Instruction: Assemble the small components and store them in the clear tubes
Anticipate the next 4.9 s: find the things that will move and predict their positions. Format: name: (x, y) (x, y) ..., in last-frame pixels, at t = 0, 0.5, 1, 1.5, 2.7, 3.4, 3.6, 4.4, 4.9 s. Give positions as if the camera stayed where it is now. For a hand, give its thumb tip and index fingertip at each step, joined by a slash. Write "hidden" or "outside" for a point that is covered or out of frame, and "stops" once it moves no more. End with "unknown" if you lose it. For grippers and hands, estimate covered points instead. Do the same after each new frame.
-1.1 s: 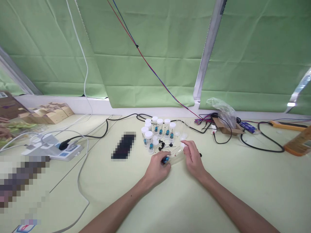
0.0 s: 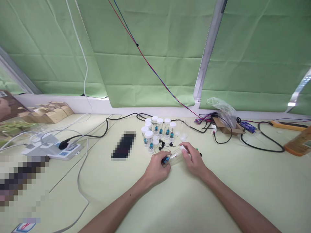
clear tube with white cap: (177, 155) (177, 157) (177, 158) (178, 158) (178, 161) stops
blue component with metal shaft: (166, 160) (168, 161) (168, 163) stops
left hand: (167, 165)/(173, 157) (175, 165)/(176, 155) (177, 166)/(178, 156) (179, 166)/(178, 157) (177, 168)/(180, 159) (177, 168)/(179, 158) (176, 168)/(179, 158) (178, 164)/(179, 159) (178, 164)/(179, 161)
right hand: (183, 150)/(180, 147) (185, 149)/(181, 148) (186, 150)/(181, 149) (185, 151)/(183, 151) (186, 151)/(183, 154) (186, 151)/(183, 156) (185, 150)/(183, 156) (181, 154)/(181, 156) (184, 154)/(185, 161)

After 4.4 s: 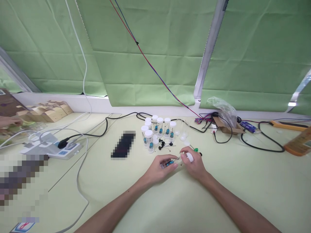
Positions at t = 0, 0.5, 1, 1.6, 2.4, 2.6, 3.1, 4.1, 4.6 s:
left hand: (178, 164)/(179, 159) (178, 164)/(179, 160) (178, 164)/(180, 165) (178, 164)/(178, 169) (177, 165)/(178, 168) (177, 165)/(179, 168) (178, 162)/(180, 162) (178, 161)/(181, 167) (178, 161)/(181, 168)
right hand: (181, 154)/(181, 155) (184, 154)/(185, 161) (184, 154)/(185, 160) (185, 153)/(185, 160) (184, 153)/(185, 161) (184, 153)/(185, 161) (181, 153)/(181, 156) (183, 154)/(185, 160) (185, 154)/(186, 160)

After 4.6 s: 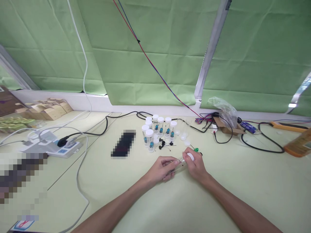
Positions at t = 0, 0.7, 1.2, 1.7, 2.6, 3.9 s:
left hand: (179, 161)/(181, 167) (179, 160)/(181, 167) (179, 162)/(181, 169) (181, 170)/(183, 167) (180, 169)/(181, 161) (181, 172)/(179, 171)
right hand: (185, 154)/(186, 160) (185, 153)/(186, 160) (184, 154)/(186, 159) (181, 155)/(182, 150) (180, 155)/(180, 152) (182, 153)/(186, 161)

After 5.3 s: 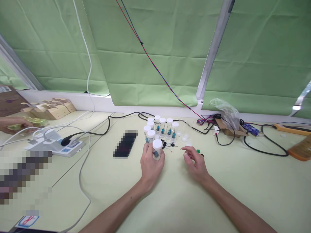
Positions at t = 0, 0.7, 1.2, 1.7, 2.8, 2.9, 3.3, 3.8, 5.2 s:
clear tube with white cap: (157, 150) (151, 148) stops
blue component with metal shaft: (156, 154) (151, 153) stops
empty clear tube with white base: (186, 133) (186, 133) (186, 133) (186, 133) (186, 133) (186, 133) (186, 133) (186, 132) (171, 150)
left hand: (161, 151)/(159, 153) (157, 147)/(153, 146) (158, 145)/(151, 142) (159, 145)/(147, 140) (180, 173)/(183, 178) (179, 173)/(182, 178) (180, 173)/(182, 179) (181, 173)/(182, 178) (172, 157)/(172, 150)
right hand: (185, 154)/(182, 151) (185, 154)/(181, 153) (184, 154)/(181, 154) (184, 154)/(181, 153) (184, 148)/(184, 141) (183, 148)/(182, 140) (183, 146)/(182, 137) (184, 146)/(182, 137) (178, 162)/(173, 163)

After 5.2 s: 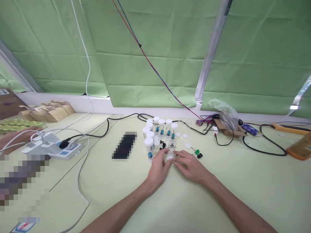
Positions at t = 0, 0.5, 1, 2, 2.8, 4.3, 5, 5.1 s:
empty clear tube with white base: (171, 151) (173, 150) (178, 147) (179, 143) stops
white round cap: (188, 146) (188, 146) (188, 145) (187, 151) (186, 161) stops
left hand: (171, 158)/(171, 151) (172, 160)/(172, 152) (172, 161)/(172, 151) (172, 163)/(174, 155) (171, 161)/(174, 157) (171, 163)/(166, 154) (172, 164)/(171, 158) (172, 164)/(170, 157)
right hand: (177, 163)/(173, 164) (192, 146)/(189, 141) (189, 148)/(187, 141) (186, 150)/(184, 147) (184, 150)/(182, 149) (183, 151)/(185, 152) (179, 157)/(181, 154) (179, 157)/(181, 154)

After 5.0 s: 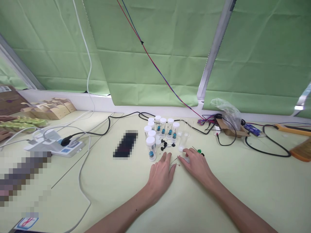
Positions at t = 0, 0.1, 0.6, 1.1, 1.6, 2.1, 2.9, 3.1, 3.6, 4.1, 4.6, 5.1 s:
left hand: (174, 163)/(172, 158) (173, 163)/(171, 156) (175, 167)/(175, 160) (177, 170)/(179, 165) (177, 166)/(181, 163) (178, 167)/(182, 167) (178, 166)/(182, 167) (177, 166)/(181, 167) (174, 164)/(178, 163) stops
right hand: (180, 156)/(183, 154) (180, 156)/(182, 154) (181, 158)/(180, 154) (180, 158)/(180, 153) (196, 145)/(195, 146) (197, 149)/(198, 149) (198, 147)/(196, 150) (198, 146)/(197, 151) (195, 149)/(196, 149) (197, 146)/(196, 149) stops

